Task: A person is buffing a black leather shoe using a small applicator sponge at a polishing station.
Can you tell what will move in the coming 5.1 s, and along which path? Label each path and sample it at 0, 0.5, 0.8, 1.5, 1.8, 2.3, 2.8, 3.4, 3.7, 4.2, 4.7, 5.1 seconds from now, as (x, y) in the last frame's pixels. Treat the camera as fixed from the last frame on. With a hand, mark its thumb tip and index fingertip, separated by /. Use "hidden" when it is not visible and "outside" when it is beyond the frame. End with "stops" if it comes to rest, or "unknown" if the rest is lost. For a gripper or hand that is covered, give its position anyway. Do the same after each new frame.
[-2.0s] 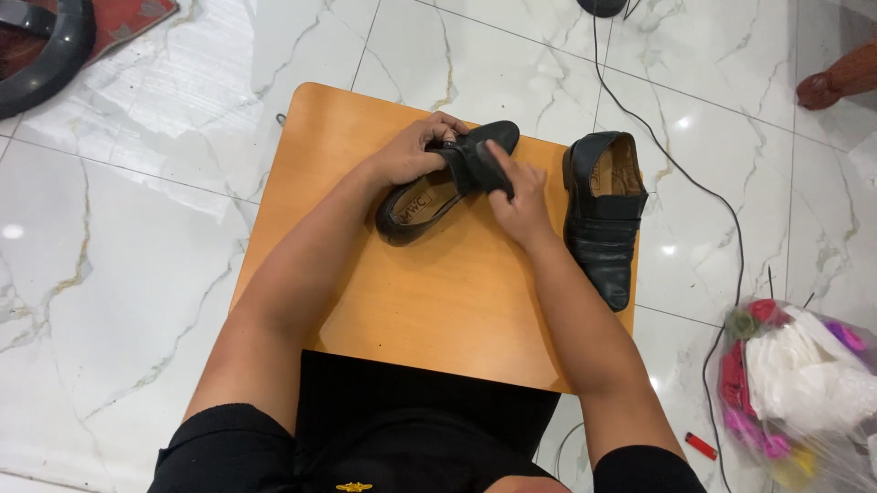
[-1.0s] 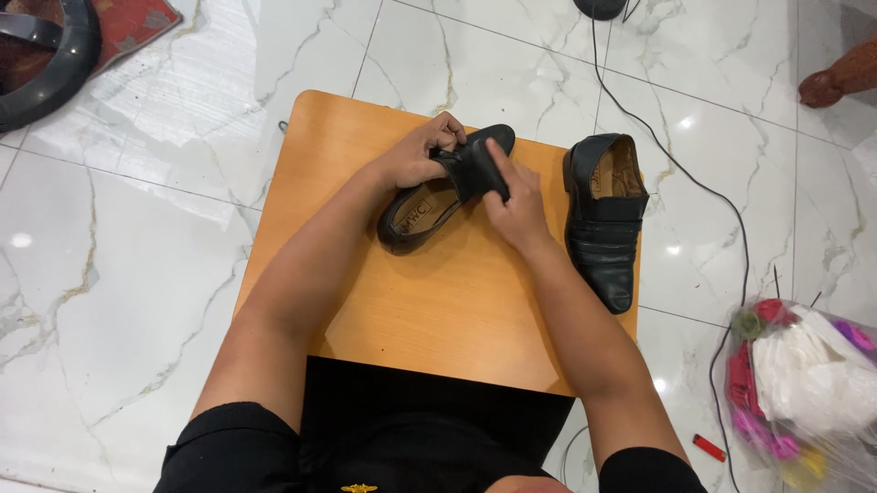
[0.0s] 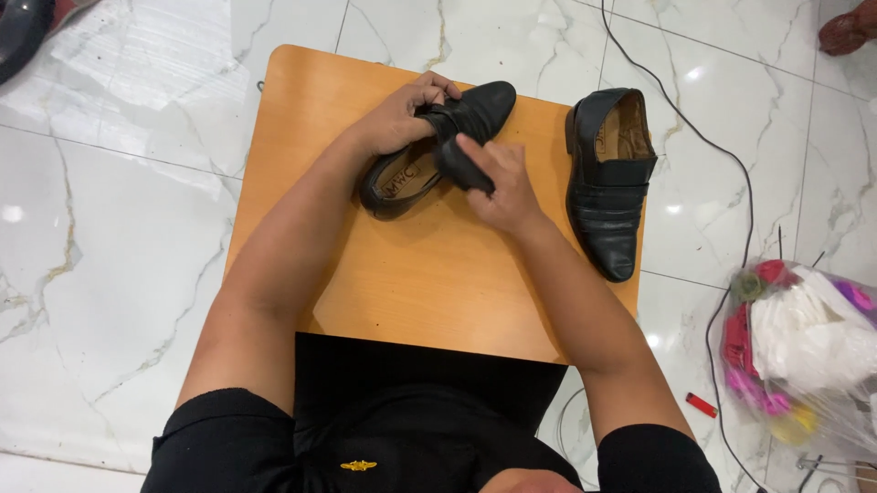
black applicator sponge: (465, 164) (486, 129) (457, 166) (478, 134) (506, 112) (492, 123) (461, 157) (487, 132) (457, 169) (483, 137) (504, 117) (504, 115)
right hand: (479, 182)/(461, 141) (495, 152)/(485, 101) (470, 180)/(454, 142) (483, 161)/(483, 107) (509, 136)/(510, 84) (495, 147)/(496, 93) (474, 177)/(464, 131) (498, 155)/(486, 103) (468, 181)/(450, 144) (493, 157)/(480, 109) (510, 141)/(509, 90) (510, 137)/(509, 88)

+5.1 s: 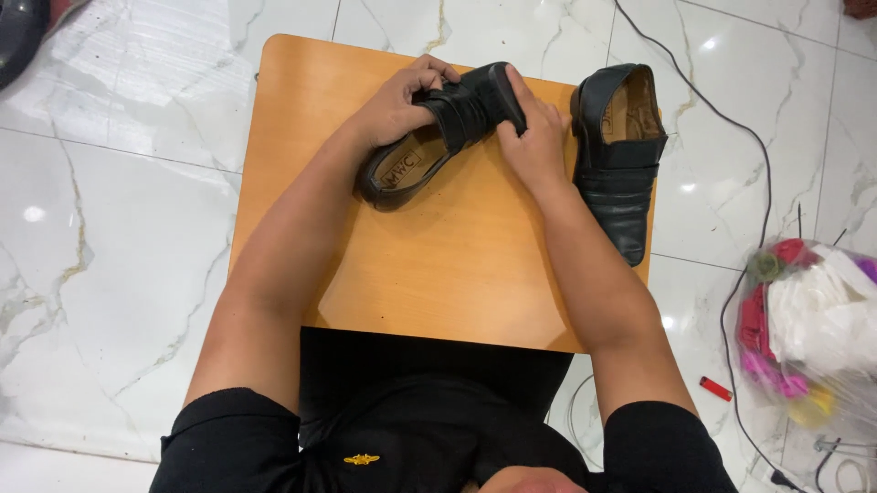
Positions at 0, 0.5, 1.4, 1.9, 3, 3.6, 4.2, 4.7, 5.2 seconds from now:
black applicator sponge: (503, 99) (477, 121) (453, 158) (480, 123) (466, 142) (490, 111) (466, 145) (490, 112) (478, 122)
right hand: (510, 122)/(507, 70) (482, 143)/(476, 93) (466, 162)/(446, 135) (491, 144)/(473, 95) (482, 157)/(461, 116) (497, 135)/(488, 83) (476, 162)/(460, 120) (498, 133)/(487, 80) (488, 141)/(477, 90)

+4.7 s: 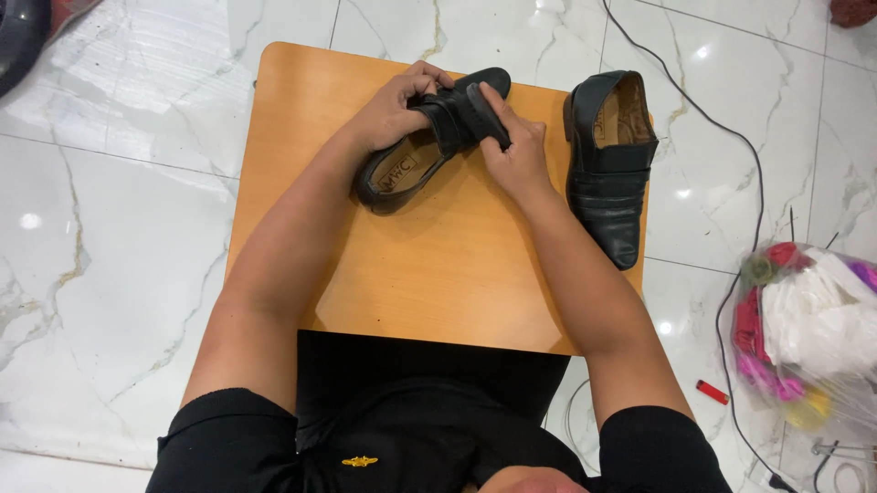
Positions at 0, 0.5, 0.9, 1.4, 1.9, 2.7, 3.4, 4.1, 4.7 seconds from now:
black applicator sponge: (485, 116) (473, 126) (475, 125) (470, 133) (479, 119) (479, 119) (479, 119) (468, 138) (472, 126)
right hand: (493, 137)/(481, 86) (483, 145)/(472, 96) (488, 146)/(474, 96) (481, 153)/(464, 106) (487, 142)/(477, 89) (486, 141)/(476, 88) (487, 142)/(477, 89) (480, 156)/(464, 112) (482, 147)/(466, 98)

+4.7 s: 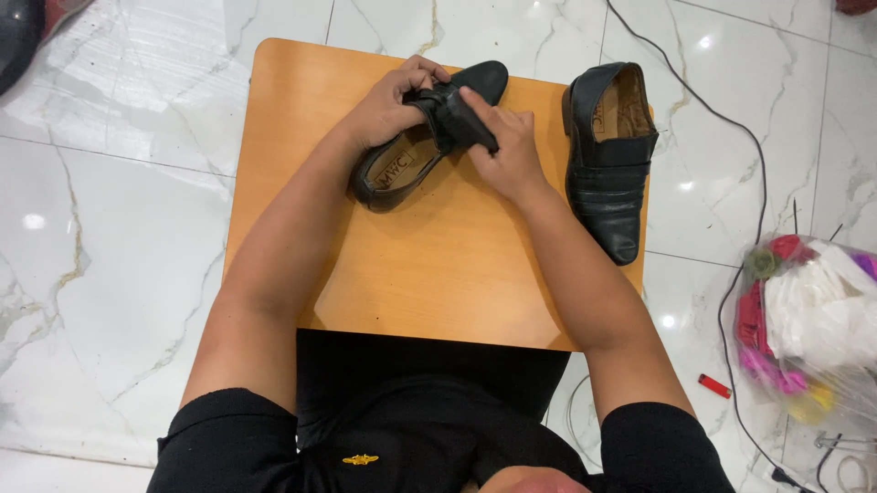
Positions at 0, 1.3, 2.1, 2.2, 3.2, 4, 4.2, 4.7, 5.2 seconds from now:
black leather loafer: (430, 133) (428, 134) (429, 133) (430, 134) (428, 134) (427, 135) (426, 135) (429, 113) (429, 116)
black applicator sponge: (469, 120) (468, 129) (459, 146) (445, 169) (450, 164) (450, 184) (418, 188) (428, 190) (428, 185)
left hand: (426, 113)/(417, 107) (427, 113)/(415, 109) (427, 112)/(416, 107) (429, 111)/(416, 107) (430, 112)/(415, 109) (428, 113)/(414, 107) (424, 113)/(414, 108) (419, 86)/(405, 88) (421, 91)/(407, 91)
right hand: (479, 142)/(462, 92) (481, 149)/(463, 103) (475, 157)/(453, 120) (454, 169)/(437, 142) (450, 167)/(434, 146) (450, 180)/(443, 164) (414, 199)/(407, 170) (437, 192)/(416, 172) (432, 190)/(416, 167)

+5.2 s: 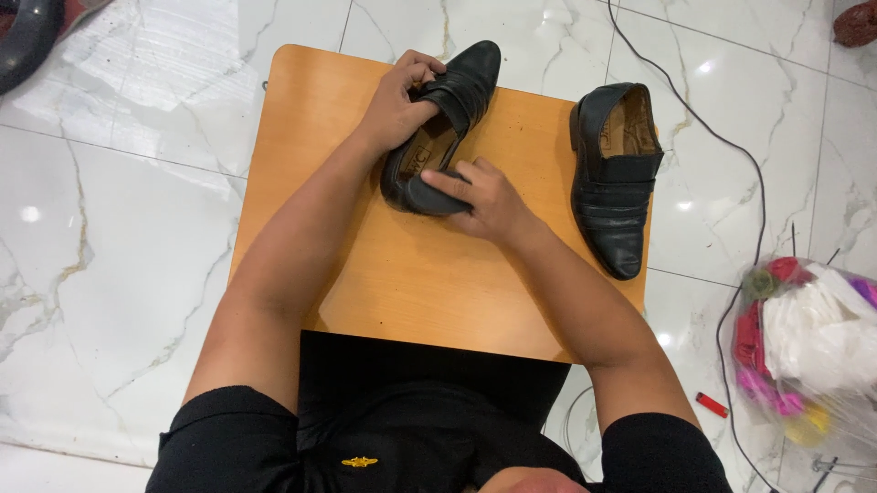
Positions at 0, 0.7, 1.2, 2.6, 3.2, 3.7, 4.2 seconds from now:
black applicator sponge: (437, 193) (443, 189) (448, 180) (448, 176) (444, 188) (451, 190) (456, 164)
right hand: (441, 198)/(427, 174) (440, 202)/(433, 171) (451, 185)/(437, 160) (456, 183)/(439, 156) (444, 194)/(433, 169) (449, 197)/(440, 172) (460, 173)/(449, 145)

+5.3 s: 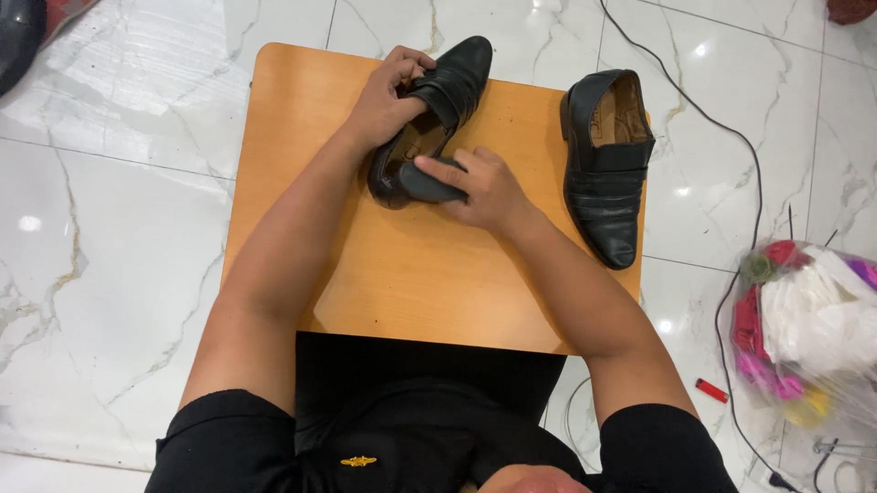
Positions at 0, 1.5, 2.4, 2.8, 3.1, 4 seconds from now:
black applicator sponge: (432, 179) (446, 158) (451, 151) (446, 157) (456, 151) (453, 154)
right hand: (430, 189)/(420, 159) (463, 172)/(440, 136) (467, 167)/(449, 128) (463, 170)/(442, 133) (473, 163)/(453, 127) (467, 167)/(448, 130)

